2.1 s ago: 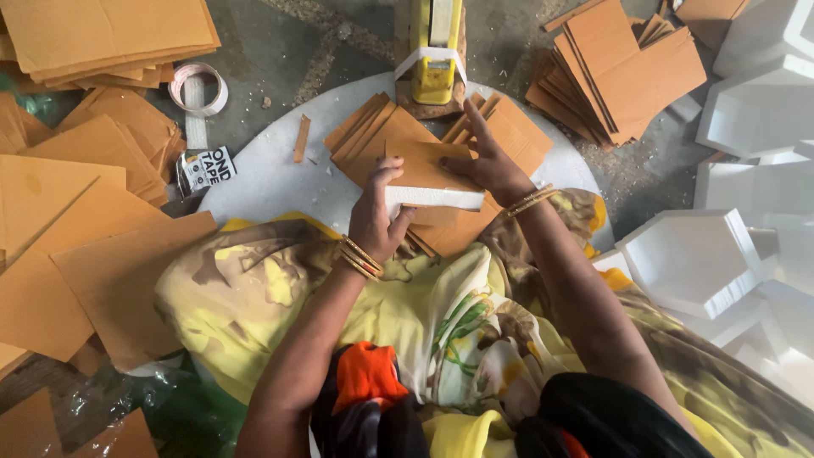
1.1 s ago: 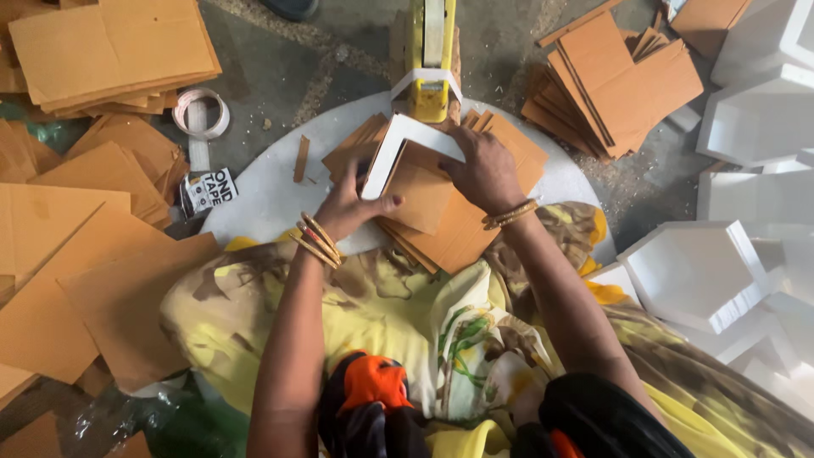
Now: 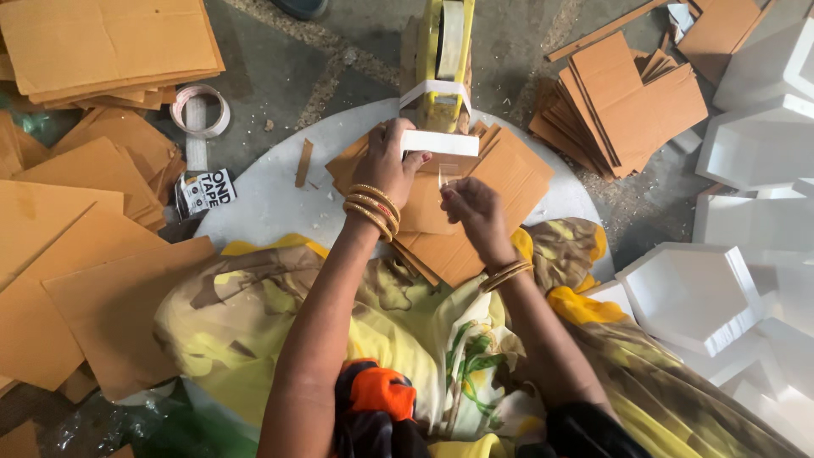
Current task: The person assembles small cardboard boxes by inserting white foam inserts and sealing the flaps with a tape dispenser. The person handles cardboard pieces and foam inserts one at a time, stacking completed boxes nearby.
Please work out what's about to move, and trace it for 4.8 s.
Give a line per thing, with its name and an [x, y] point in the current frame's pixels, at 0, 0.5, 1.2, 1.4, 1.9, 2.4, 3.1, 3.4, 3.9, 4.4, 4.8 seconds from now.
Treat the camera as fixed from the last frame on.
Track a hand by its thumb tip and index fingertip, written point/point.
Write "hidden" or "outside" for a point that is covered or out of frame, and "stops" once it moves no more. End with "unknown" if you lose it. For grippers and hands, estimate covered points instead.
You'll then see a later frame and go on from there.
cardboard-covered foam corner piece: [430, 176] [431, 175] [432, 182] [434, 181] [429, 204] [412, 184] [425, 189] [424, 195] [425, 188] [429, 180] [431, 183]
left hand: [427, 153]/[410, 132] [423, 160]/[410, 132] [419, 167]/[414, 135] [422, 166]/[416, 137] [415, 218]/[417, 189] [378, 188]/[358, 165] [420, 177]/[414, 144] [419, 179]/[410, 152] [423, 167]/[412, 141] stops
right hand: [451, 188]/[448, 188] [438, 171]/[444, 176] [451, 120]/[462, 86] [449, 119]/[457, 85] [453, 185]/[471, 117] [465, 167]/[453, 158] [442, 186]/[445, 150] [478, 95]/[472, 97] [453, 171]/[453, 172] [445, 169]/[449, 173] [484, 146]/[486, 124]

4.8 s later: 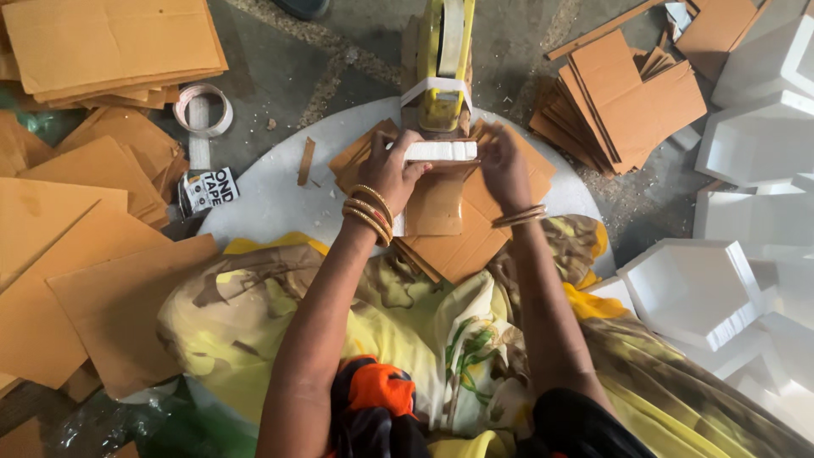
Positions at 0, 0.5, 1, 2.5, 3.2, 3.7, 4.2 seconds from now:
cardboard-covered foam corner piece: [432, 182] [435, 186] [426, 200] [428, 194] [454, 183] [459, 181] [461, 187]
left hand: [427, 164]/[419, 140] [427, 170]/[417, 146] [411, 210]/[412, 181] [392, 188]/[381, 170] [432, 160]/[427, 142] [447, 166]/[429, 138] [448, 196]/[431, 139]
right hand: [485, 145]/[486, 123] [449, 119]/[464, 79] [447, 173]/[471, 102] [466, 89]/[463, 87] [457, 186]/[454, 164] [449, 208]/[461, 156] [463, 121]/[479, 75]

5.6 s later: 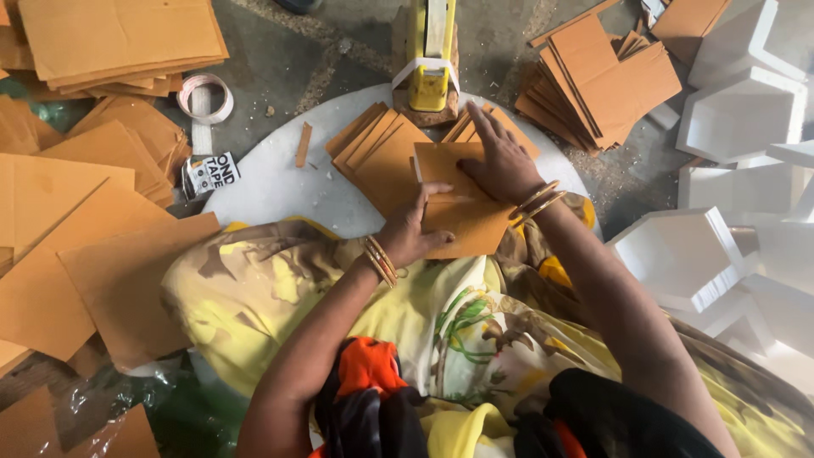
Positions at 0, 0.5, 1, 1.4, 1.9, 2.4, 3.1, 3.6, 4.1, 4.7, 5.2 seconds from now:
cardboard-covered foam corner piece: [458, 200] [461, 190] [470, 181] [466, 181] [471, 183] [468, 182] [470, 182] [463, 182] outside hidden hidden
left hand: [452, 238]/[445, 186] [452, 230]/[444, 163] [447, 225]/[443, 158] [447, 222]/[439, 144] [444, 225]/[449, 147] [441, 224]/[438, 147] [430, 219]/[431, 179] [398, 198]/[406, 156] [376, 198]/[371, 165] [378, 192]/[368, 159] [379, 199]/[368, 166]
right hand: [462, 168]/[471, 103] [463, 186]/[483, 120] [472, 129]/[472, 118] [460, 164]/[474, 116] [486, 127]/[478, 130] [482, 178]/[478, 129] [487, 132]/[485, 140] [497, 162]/[488, 145] outside [583, 172]/[620, 148] [533, 198]/[550, 187]

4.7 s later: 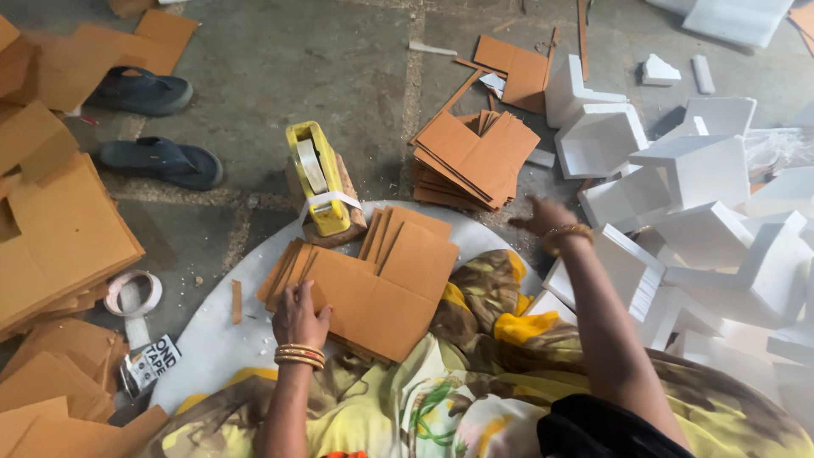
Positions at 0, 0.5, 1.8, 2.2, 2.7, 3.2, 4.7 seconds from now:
white foam corner insert: [617, 274] [617, 274] [370, 293] [372, 302] [375, 303] [368, 305] [367, 300]
L-shaped brown cardboard sheet: [382, 286] [382, 286] [335, 281] [353, 280] [374, 263] [359, 287] [364, 283]
left hand: [330, 309]/[311, 283] [333, 316]/[312, 289] [291, 290]/[272, 291] [377, 308]/[340, 292] [356, 313]/[335, 294] [357, 315]/[331, 288] [378, 293]/[359, 256]
right hand: [503, 223]/[525, 192] [472, 261]/[484, 244] [417, 277]/[416, 244] [414, 291]/[407, 257] [400, 233]/[404, 208] [381, 304]/[380, 266] [391, 286]/[383, 256]

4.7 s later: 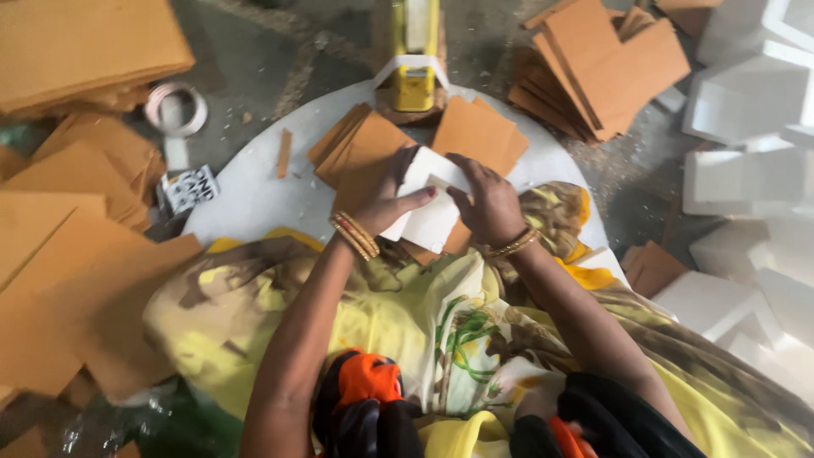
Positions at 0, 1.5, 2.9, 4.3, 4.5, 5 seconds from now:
white foam corner insert: [426, 197] [418, 172] [416, 172] [407, 154] stops
L-shaped brown cardboard sheet: [426, 178] hidden [431, 147] [410, 122] [416, 126] [417, 126]
L-shaped brown cardboard sheet: [445, 172] [456, 180] [435, 198] [416, 181] stops
left hand: [432, 192]/[420, 146] [420, 178]/[408, 146] [414, 172]/[388, 137] [406, 151]/[387, 132] [407, 165]/[382, 134] [404, 165]/[380, 133]
right hand: [448, 190]/[451, 155] [429, 253]/[435, 179] [397, 235]/[409, 176] [433, 169]/[430, 172] [436, 155]/[431, 164] [475, 140]/[484, 137]

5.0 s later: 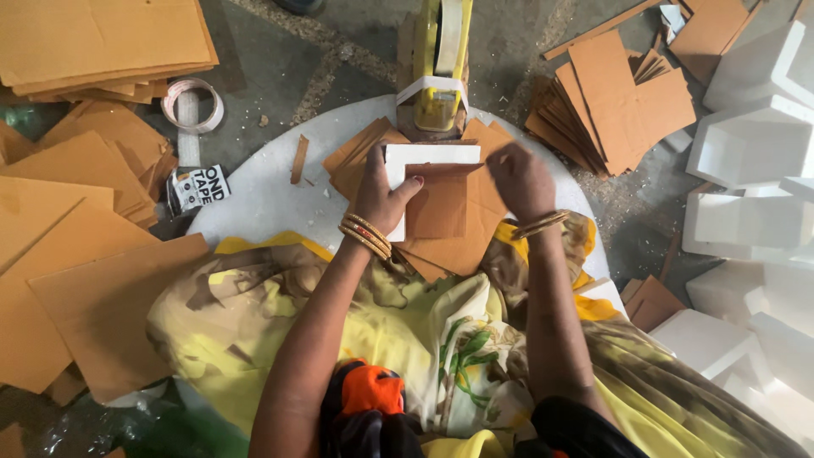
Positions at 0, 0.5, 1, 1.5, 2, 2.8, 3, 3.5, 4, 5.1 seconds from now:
white foam corner insert: [424, 172] [423, 176] [425, 197] [427, 225] [397, 170] [406, 170] [415, 170] [421, 175] [428, 160] [428, 167]
L-shaped brown cardboard sheet: [432, 144] [429, 149] [430, 168] [432, 192] [401, 145] [398, 141] [422, 147] [430, 151] [438, 135] [433, 140]
L-shaped brown cardboard sheet: [436, 201] [436, 205] [434, 220] [435, 244] [411, 201] [412, 208] [412, 211] [415, 210] [423, 202] [428, 203]
left hand: [417, 180]/[395, 147] [417, 188]/[397, 153] [414, 209]/[398, 164] [413, 234]/[400, 194] [373, 188]/[354, 160] [404, 197]/[380, 129] [413, 175]/[418, 139] [406, 177]/[406, 141] [424, 162]/[411, 132] [416, 176]/[416, 139]
right hand: [486, 161]/[496, 159] [447, 119]/[455, 83] [446, 146]/[455, 92] [442, 184]/[447, 127] [459, 187]/[447, 184] [436, 185]/[445, 152] [429, 185]/[445, 157] [442, 78]/[443, 91] [436, 184]/[433, 184] [445, 122]/[455, 85]

